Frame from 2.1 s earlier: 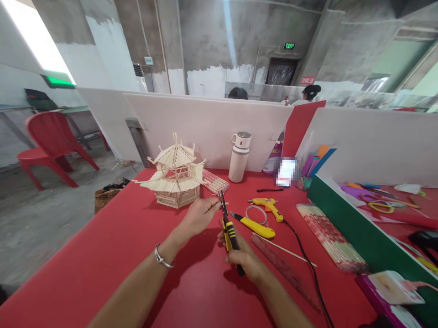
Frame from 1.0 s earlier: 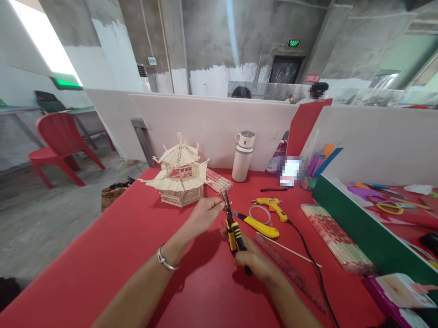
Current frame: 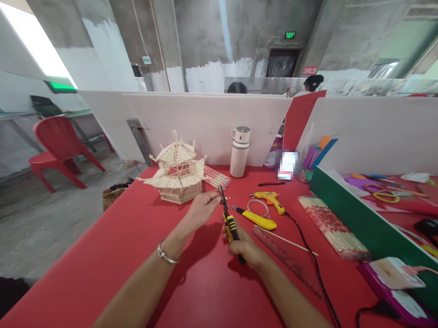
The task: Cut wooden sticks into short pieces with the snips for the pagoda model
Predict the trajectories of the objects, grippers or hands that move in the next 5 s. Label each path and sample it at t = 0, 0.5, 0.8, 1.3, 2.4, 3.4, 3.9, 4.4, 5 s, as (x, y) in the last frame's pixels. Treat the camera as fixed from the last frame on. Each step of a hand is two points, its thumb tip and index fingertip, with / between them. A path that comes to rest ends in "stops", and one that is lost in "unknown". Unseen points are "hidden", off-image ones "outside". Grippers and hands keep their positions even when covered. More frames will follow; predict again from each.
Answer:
yellow and black snips: (230, 223) (228, 222) (218, 223) (208, 212) (217, 215) (221, 217) (219, 218) (220, 215) (223, 216)
short wooden stick: (220, 199) (215, 200) (207, 202) (199, 193) (207, 197) (213, 195) (212, 197) (212, 193) (216, 192)
left hand: (222, 198)/(214, 207) (238, 233)/(233, 218) (226, 229)/(220, 215) (214, 222)/(213, 206) (223, 230)/(219, 210) (231, 235)/(217, 211) (227, 234)/(216, 212) (225, 229)/(220, 209) (229, 228)/(222, 207)
right hand: (231, 252)/(226, 232) (227, 249)/(221, 231) (214, 253)/(208, 233) unknown

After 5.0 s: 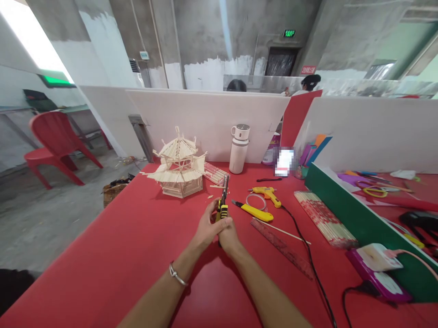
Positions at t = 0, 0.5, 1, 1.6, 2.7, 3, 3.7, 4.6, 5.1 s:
left hand: (230, 218)/(222, 200) (226, 215)/(224, 207) (224, 214)/(223, 209) (211, 191)/(212, 186) (211, 191)/(204, 198) (212, 192)/(206, 198) (213, 192)/(211, 197) stops
right hand: (212, 219)/(212, 214) (208, 224)/(206, 216) (208, 222)/(206, 215) (213, 229)/(215, 220) (215, 234)/(210, 219) stops

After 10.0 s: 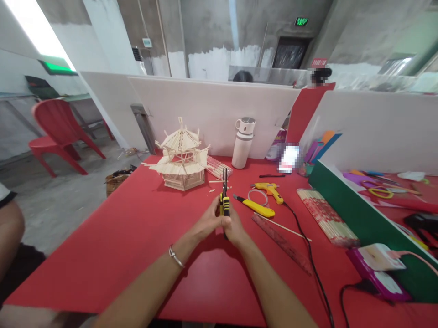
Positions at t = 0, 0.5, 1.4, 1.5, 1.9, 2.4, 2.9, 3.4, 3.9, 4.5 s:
yellow and black snips: (225, 202) (224, 200) (225, 200) (226, 202) (224, 204) (225, 204) (227, 203) (223, 202) (216, 210) (216, 215)
short wooden stick: (217, 181) (217, 182) (219, 181) (217, 182) (219, 182) (221, 181) (217, 181) (201, 189) (198, 188) (210, 193)
left hand: (231, 219)/(231, 197) (230, 210)/(229, 200) (231, 208)/(230, 199) (224, 197)/(225, 193) (219, 182)/(218, 190) (222, 182)/(217, 190) (220, 182)/(219, 190) (204, 189)/(206, 190) (200, 188)/(200, 192) (210, 197)/(213, 197)

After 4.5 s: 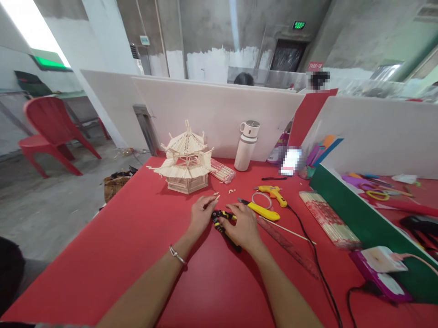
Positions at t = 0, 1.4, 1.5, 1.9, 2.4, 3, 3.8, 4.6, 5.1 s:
yellow and black snips: (222, 220) (224, 223) (224, 223) (217, 224) (224, 220) (224, 216) (226, 204) (226, 207) (229, 208)
short wooden stick: (215, 198) (228, 193) (220, 198) (204, 204) (208, 200) (200, 198) (208, 181) (213, 174) (218, 180)
left hand: (216, 202)/(218, 201) (233, 194)/(234, 197) (222, 200)/(224, 202) (204, 207)/(207, 213) (205, 206)/(207, 209) (198, 202)/(202, 202) (207, 184)/(208, 184) (213, 176)/(212, 175) (219, 181)/(220, 180)
right hand: (220, 220)/(223, 209) (242, 188)/(238, 186) (232, 191)/(229, 190) (221, 245)/(228, 212) (231, 238)/(233, 213) (240, 222)/(226, 227) (224, 224)/(222, 202) (226, 232)/(220, 216) (226, 230)/(222, 217)

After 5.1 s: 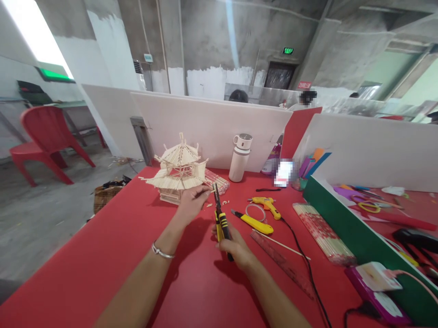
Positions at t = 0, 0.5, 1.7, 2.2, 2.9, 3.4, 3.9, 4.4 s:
yellow and black snips: (222, 221) (223, 222) (231, 216) (228, 221) (225, 228) (226, 241) stops
short wooden stick: (211, 192) (211, 195) (210, 196) (206, 201) (197, 198) (205, 207) (202, 203) (203, 203)
left hand: (211, 193)/(213, 192) (212, 196)/(215, 197) (212, 198)/(209, 202) (206, 202)/(205, 204) (196, 199)/(197, 200) (203, 209)/(203, 211) (201, 205)/(201, 207) (201, 205)/(202, 207)
right hand: (218, 246)/(215, 231) (218, 245)/(216, 228) (227, 237)/(224, 218) unknown

